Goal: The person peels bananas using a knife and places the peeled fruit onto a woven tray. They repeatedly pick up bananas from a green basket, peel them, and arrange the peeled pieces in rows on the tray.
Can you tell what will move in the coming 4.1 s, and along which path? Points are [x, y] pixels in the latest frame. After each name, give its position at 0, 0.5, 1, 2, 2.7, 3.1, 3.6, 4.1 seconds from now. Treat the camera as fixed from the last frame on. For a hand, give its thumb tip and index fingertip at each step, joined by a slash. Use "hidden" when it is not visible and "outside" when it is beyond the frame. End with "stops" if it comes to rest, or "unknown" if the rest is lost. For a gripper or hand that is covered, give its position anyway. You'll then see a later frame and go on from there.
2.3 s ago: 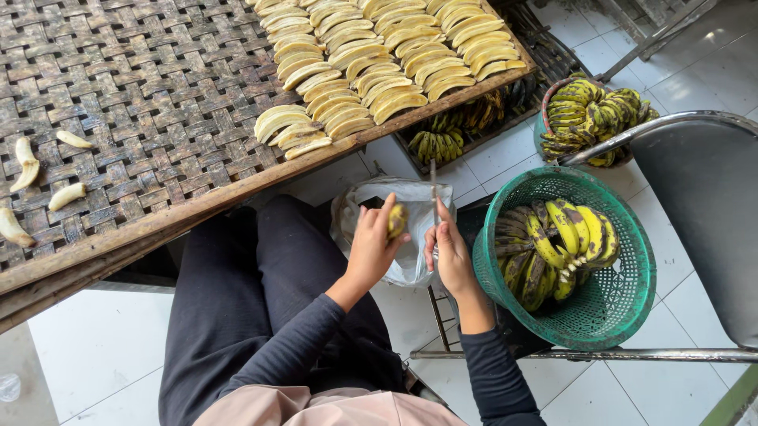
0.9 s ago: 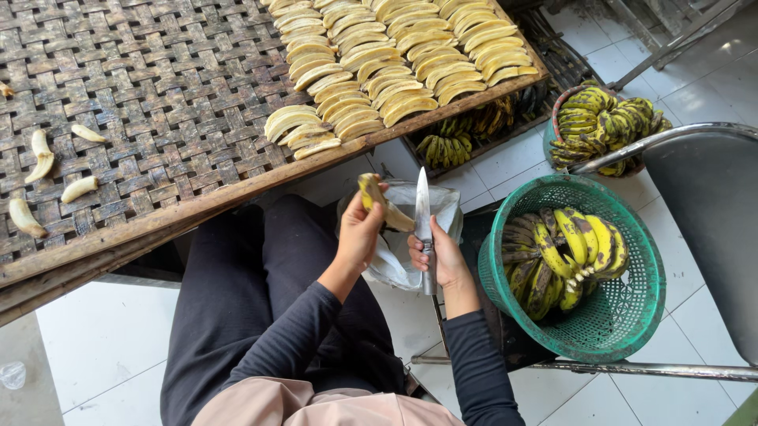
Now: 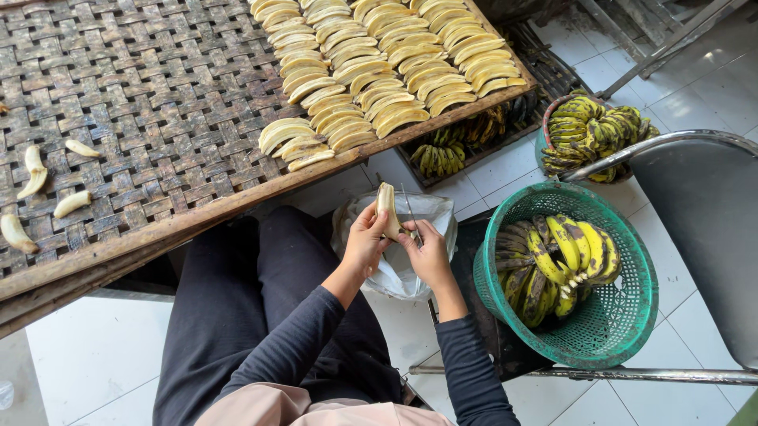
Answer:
kitchen knife with metal handle: [413, 221] [409, 219] [407, 220] [443, 198] [447, 210] [439, 223] [386, 254] [383, 254]
small banana: [386, 207] [386, 220] [390, 220] [414, 205] [379, 189] [387, 213] [373, 213] [368, 214]
left hand: [382, 211]/[386, 200] [394, 230]/[393, 212] [398, 236]/[392, 205] [415, 219]/[410, 190] [388, 206]/[383, 183] [374, 193]/[377, 182] [344, 181]/[367, 176] [336, 183]/[360, 174]
right hand: [399, 232]/[404, 226] [399, 235]/[402, 235] [397, 234]/[400, 234] [417, 211]/[421, 202] [433, 215]/[431, 210] [417, 224]/[410, 214] [392, 269]/[392, 234] [390, 266]/[388, 234]

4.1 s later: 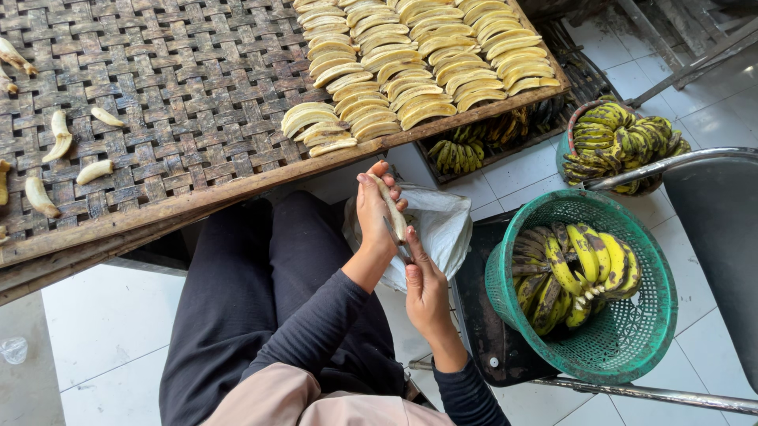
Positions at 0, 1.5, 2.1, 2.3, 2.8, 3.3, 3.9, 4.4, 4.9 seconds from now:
kitchen knife with metal handle: [404, 250] [417, 229] [414, 212] [406, 201] [562, 215] [540, 222] [513, 231] [481, 227] [443, 222]
small banana: [391, 208] [412, 235] [419, 242] [411, 237] [341, 194] [180, 143] [183, 157] stops
small banana: hidden hidden hidden hidden hidden [562, 265] [491, 228] [437, 214] [422, 215]
left hand: [360, 174]/[385, 167] [390, 192]/[416, 197] [403, 196]/[429, 204] [398, 191]/[432, 189] [342, 154]/[341, 157] [186, 134]/[135, 118] [470, 244]/[473, 224] [435, 227]/[431, 203] [414, 227]/[434, 206]
right hand: [409, 262]/[411, 230] [422, 250]/[423, 217] [421, 243]/[437, 208] [421, 238]/[434, 202] [526, 235]/[570, 224] [558, 285]/[579, 274] [476, 253]/[493, 239] [469, 244]/[476, 210] [447, 239]/[458, 222]

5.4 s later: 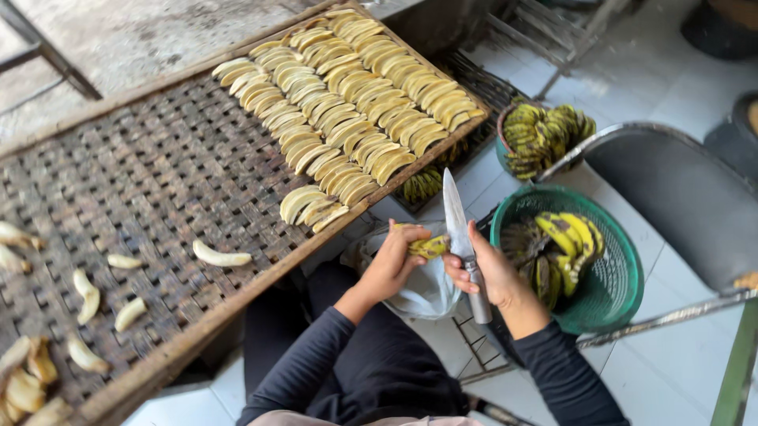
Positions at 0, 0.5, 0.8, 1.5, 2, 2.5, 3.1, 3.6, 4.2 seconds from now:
kitchen knife with metal handle: [462, 243] [436, 275] [451, 261] [458, 256] [434, 222] [419, 235] [399, 253] [424, 242] [419, 226]
small banana: [424, 245] [396, 255] [338, 243] [358, 271] [381, 266] [399, 249] [397, 260] [384, 260] [407, 236]
left hand: [423, 259]/[425, 234] [386, 245]/[395, 236] [332, 237]/[334, 224] [355, 267]/[361, 262] [371, 259]/[380, 254] [387, 236]/[405, 243] [388, 244]/[403, 250] [381, 268]/[385, 247] [401, 253]/[397, 237]
right hand: [474, 221]/[445, 244] [456, 257]/[428, 271] [461, 245]/[446, 258] [459, 245]/[451, 246] [441, 237]/[437, 225] [420, 246]/[421, 221] [410, 264]/[405, 240] [428, 229]/[419, 231] [405, 238]/[407, 237]

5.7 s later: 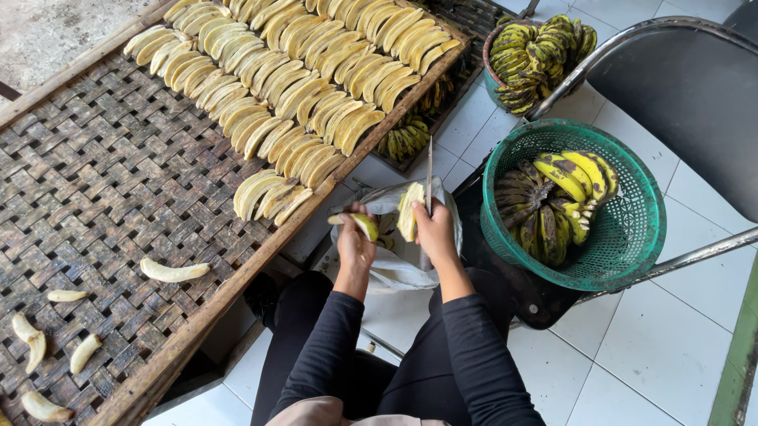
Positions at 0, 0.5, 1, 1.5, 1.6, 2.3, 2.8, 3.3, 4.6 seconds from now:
kitchen knife with metal handle: [429, 199] [394, 207] [448, 183] [413, 208] [413, 205] [415, 217] [400, 221] [382, 226] hidden
small banana: [360, 222] [375, 220] [371, 237] [387, 213] [385, 215] [382, 215] [367, 212] [367, 195] [383, 221]
left hand: [347, 213]/[354, 204] [372, 215]/[381, 212] [370, 252]/[375, 236] [371, 220]/[388, 217] [377, 219]/[396, 221] [371, 219]/[382, 212] [342, 181]/[358, 170] [342, 163]/[361, 150] [358, 186]/[380, 178]
right hand: [411, 205]/[409, 207] [396, 221]/[400, 216] [437, 196]/[442, 195] [399, 217]/[394, 213] [397, 215]/[394, 212] [401, 219]/[404, 217] [408, 236]/[403, 208] [397, 250]/[386, 220] [393, 237]/[389, 207]

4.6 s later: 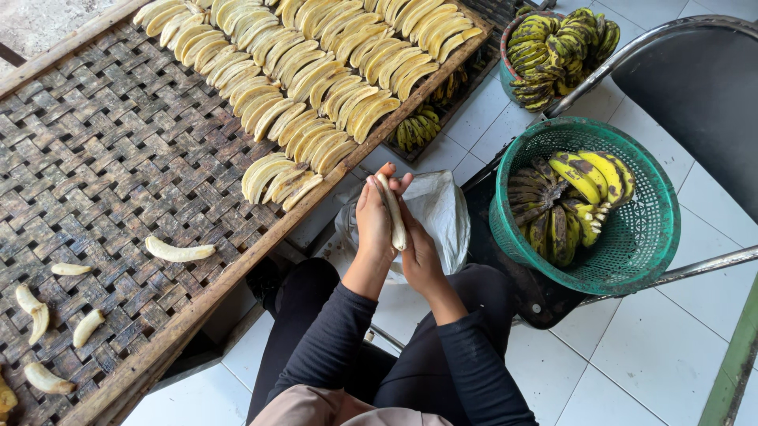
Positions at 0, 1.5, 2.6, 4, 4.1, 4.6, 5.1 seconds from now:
kitchen knife with metal handle: hidden [582, 169] [409, 232] [406, 226] [416, 240] [426, 230] [396, 244]
small banana: [393, 213] [127, 241] [151, 261] stops
small banana: hidden [604, 168] [393, 219] [374, 228] [379, 225] [368, 197] [395, 223]
left hand: [369, 176]/[392, 168] [143, 255]/[114, 249] [396, 214]/[399, 207] [383, 247]/[396, 224] [384, 240]/[396, 218] [354, 197]/[361, 180] [376, 200]/[401, 219]
right hand: [403, 229]/[401, 199] [584, 193]/[609, 189] [394, 243]/[402, 239] [410, 244]/[407, 241] [422, 232]/[410, 239] [429, 212]/[425, 217] [403, 261]/[397, 222]

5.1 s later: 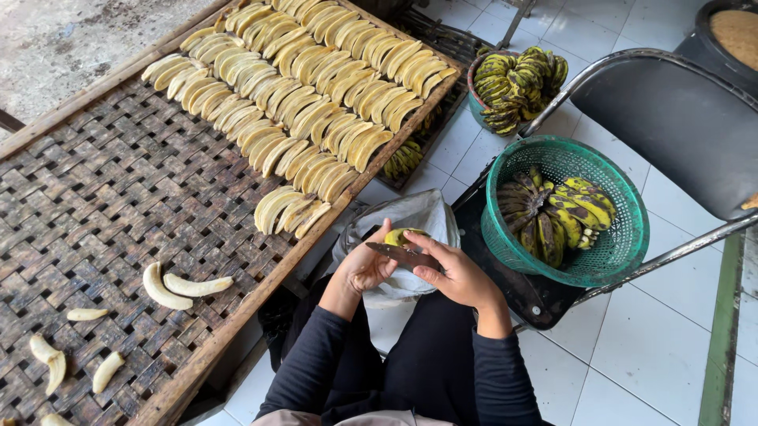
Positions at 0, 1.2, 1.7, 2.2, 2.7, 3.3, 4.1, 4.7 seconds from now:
kitchen knife with metal handle: [409, 256] [414, 236] [421, 237] [442, 238] [429, 232] [425, 231] [420, 230] [409, 270]
small banana: [403, 238] [379, 246] [386, 243] [372, 244] [402, 250] [391, 249] [408, 235] [386, 241]
left hand: [384, 218]/[408, 234] [386, 252]/[385, 233] [379, 239]/[386, 232] [376, 243]/[379, 231] [409, 255]/[403, 235] [377, 241]/[380, 235] [411, 255]/[393, 222] [363, 216]/[381, 205]
right hand: [415, 271]/[408, 235] [405, 230]/[399, 225] [402, 238]/[399, 238] [423, 243]/[424, 232] [410, 240]/[408, 245] [426, 239]/[432, 224] [407, 243]/[411, 234] [412, 284]/[414, 251]

